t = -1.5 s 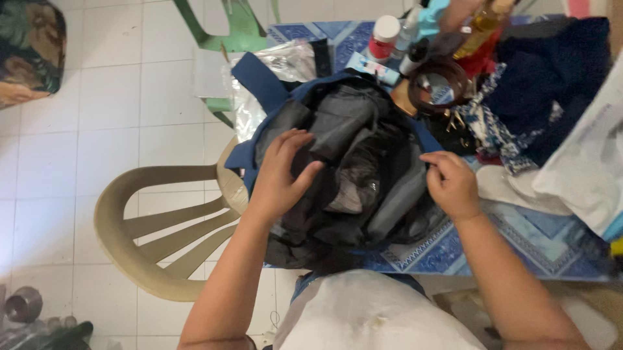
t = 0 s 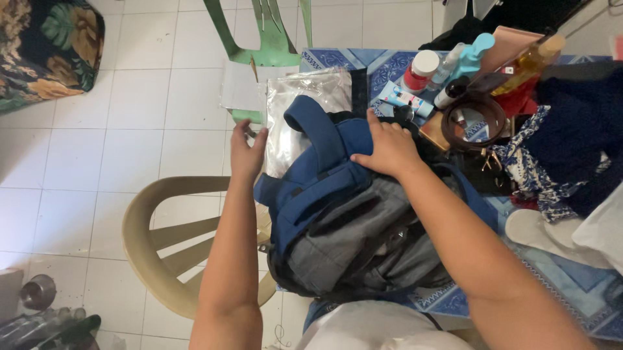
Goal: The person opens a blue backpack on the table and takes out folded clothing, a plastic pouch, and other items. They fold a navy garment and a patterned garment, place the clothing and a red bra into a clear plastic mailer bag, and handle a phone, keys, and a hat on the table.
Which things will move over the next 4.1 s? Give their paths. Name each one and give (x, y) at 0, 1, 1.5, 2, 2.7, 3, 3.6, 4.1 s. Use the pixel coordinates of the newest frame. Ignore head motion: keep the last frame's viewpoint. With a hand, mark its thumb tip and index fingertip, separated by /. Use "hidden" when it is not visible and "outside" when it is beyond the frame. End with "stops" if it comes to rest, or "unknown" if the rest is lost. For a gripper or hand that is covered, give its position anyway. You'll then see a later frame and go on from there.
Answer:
blue backpack: (355, 199) (360, 201) (364, 204) (379, 190) (366, 198) (354, 198) (368, 191) (346, 160)
left hand: (263, 128)/(253, 118) (299, 133)/(292, 117) (302, 123)/(295, 110) (407, 140)/(410, 119) (378, 248)/(357, 187) (391, 239)/(392, 208) (452, 252)/(422, 194) (331, 184)/(316, 151)
right hand: (356, 159)/(373, 114) (369, 157)/(382, 119) (384, 155)/(386, 126) (551, 184)/(567, 171) (443, 218)/(450, 192) (404, 212)/(434, 186) (463, 183)/(458, 172) (397, 206)/(396, 188)

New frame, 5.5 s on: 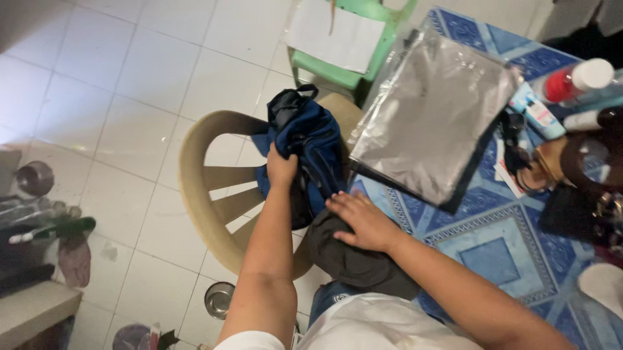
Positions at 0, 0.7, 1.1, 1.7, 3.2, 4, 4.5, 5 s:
blue backpack: (304, 156) (315, 135) stops
dark gray cap: (355, 255) (409, 238) (453, 220) outside outside stops
navy garment: outside outside outside outside outside outside outside (601, 206)
stack of silvery plastic pouches: (433, 117) (449, 107) (447, 107) (486, 118) (510, 135) (478, 116) stops
left hand: (294, 153)/(277, 140) (403, 165)/(415, 144) (391, 123)/(370, 95) (466, 136)/(447, 101) (518, 187)/(522, 176) outside (594, 106)/outside (534, 232)/(527, 242)
right hand: (339, 233)/(331, 199) (434, 209)/(421, 194) (516, 207)/(534, 193) outside outside outside outside outside

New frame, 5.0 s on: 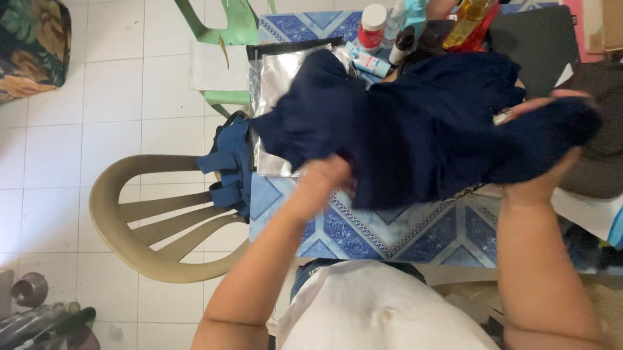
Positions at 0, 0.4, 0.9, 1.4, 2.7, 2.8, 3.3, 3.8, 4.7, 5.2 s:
navy garment: (409, 131) (426, 128) (431, 125) (435, 123) (435, 123) (435, 123) (435, 123) (435, 123) (435, 123) (427, 119)
clear plastic zip bag: hidden hidden hidden (193, 117) (306, 90) (314, 90) (299, 102) (242, 62) (265, 27) (338, 60)
black sunglasses: (365, 90) (365, 90) (365, 90) (365, 90) (365, 90) (365, 90) (365, 90) (360, 87) (306, 81) (306, 81)
left hand: (345, 169)/(351, 180) (364, 192)/(359, 195) (307, 152)/(302, 138) (202, 129)/(220, 117) (355, 167)/(358, 157) (358, 163)/(361, 153) (320, 136)/(319, 138) (325, 140)/(313, 107) (311, 123)/(301, 100) (360, 205)/(377, 170)
right hand: (586, 115)/(554, 101) (402, 173)/(393, 154) (339, 158)/(335, 140) (300, 159)/(300, 131) (361, 132)/(371, 118) (366, 128)/(372, 122) (334, 115)/(338, 98) (362, 95)/(366, 81) (343, 98)/(343, 80) (398, 219)/(410, 178)

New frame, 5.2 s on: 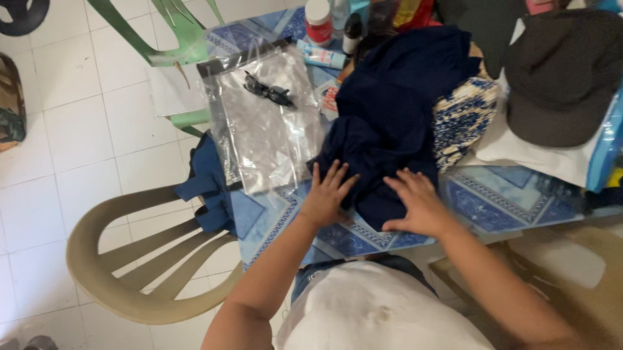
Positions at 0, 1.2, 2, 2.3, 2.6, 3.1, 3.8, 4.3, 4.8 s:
navy garment: (394, 117) (394, 106) (336, 141) (352, 159) (355, 163) (349, 149) (347, 161) (350, 158) (392, 162)
left hand: (347, 216)/(356, 177) (373, 116)/(381, 108) (201, 115)/(245, 107) (261, 158)/(259, 163) (274, 172)/(263, 172) (245, 156)/(247, 148) (241, 153)/(234, 139) (265, 150)/(265, 130) (368, 161)/(330, 122)
right hand: (386, 223)/(389, 179) (417, 177)/(434, 123) (439, 99)/(445, 76) (388, 165)/(389, 155) (372, 132)/(386, 98) (442, 90)/(435, 63) (443, 102)/(440, 82) (437, 91)/(433, 85) (361, 151)/(364, 121)

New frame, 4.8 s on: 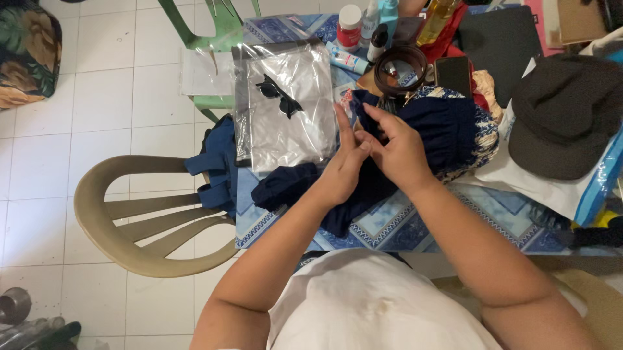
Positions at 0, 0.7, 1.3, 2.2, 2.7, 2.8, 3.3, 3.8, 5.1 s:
navy garment: (389, 156) (371, 152) (390, 90) (388, 91) (374, 45) (375, 46) (368, 129) (375, 114) (347, 124)
left hand: (365, 143)/(336, 101) (350, 121)/(355, 115) (316, 136)/(319, 124) (308, 159)/(308, 145) (260, 70)/(252, 53) (259, 71)/(248, 56) (274, 167)/(275, 147) (326, 145)/(337, 124) (300, 131)/(320, 118)
right hand: (360, 135)/(368, 106) (373, 135)/(383, 74) (464, 13)/outside (467, 8)/outside outside (534, 9)/outside (449, 99)/(439, 89) (439, 103)/(459, 87) (368, 135)/(359, 136)

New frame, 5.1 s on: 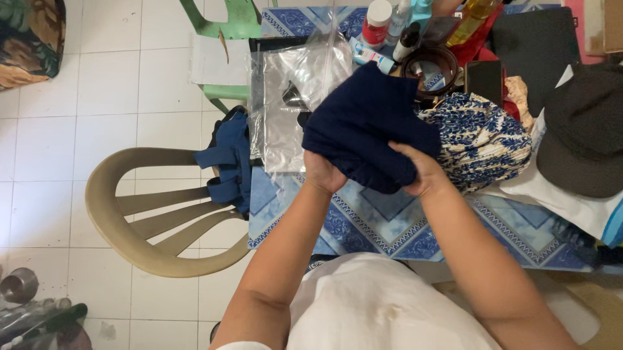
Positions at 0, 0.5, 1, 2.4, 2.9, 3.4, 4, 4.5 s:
navy garment: (370, 126) (395, 111) (374, 146) (357, 142) (381, 110) (342, 142) (316, 110) (305, 134)
clear plastic zip bag: (316, 78) (316, 78) (316, 78) (316, 78) (316, 78) (324, 75) (303, 85) (297, 98)
black sunglasses: (297, 105) (297, 105) (297, 105) (297, 105) (308, 102) (262, 74) (254, 99) (203, 103)
left hand: (320, 131)/(342, 119) (346, 160)/(325, 135) (366, 184)/(380, 159) (349, 134)/(345, 130) (312, 123)/(308, 127) (259, 99)/(275, 87) (255, 116)/(264, 114) (226, 127)/(230, 129)
right hand: (392, 140)/(380, 139) (405, 148)/(389, 115) (380, 186)/(378, 161) (368, 161)/(363, 129) (379, 128)/(379, 97) (338, 144)/(338, 134) (312, 107)/(318, 102) (307, 132)/(311, 118)

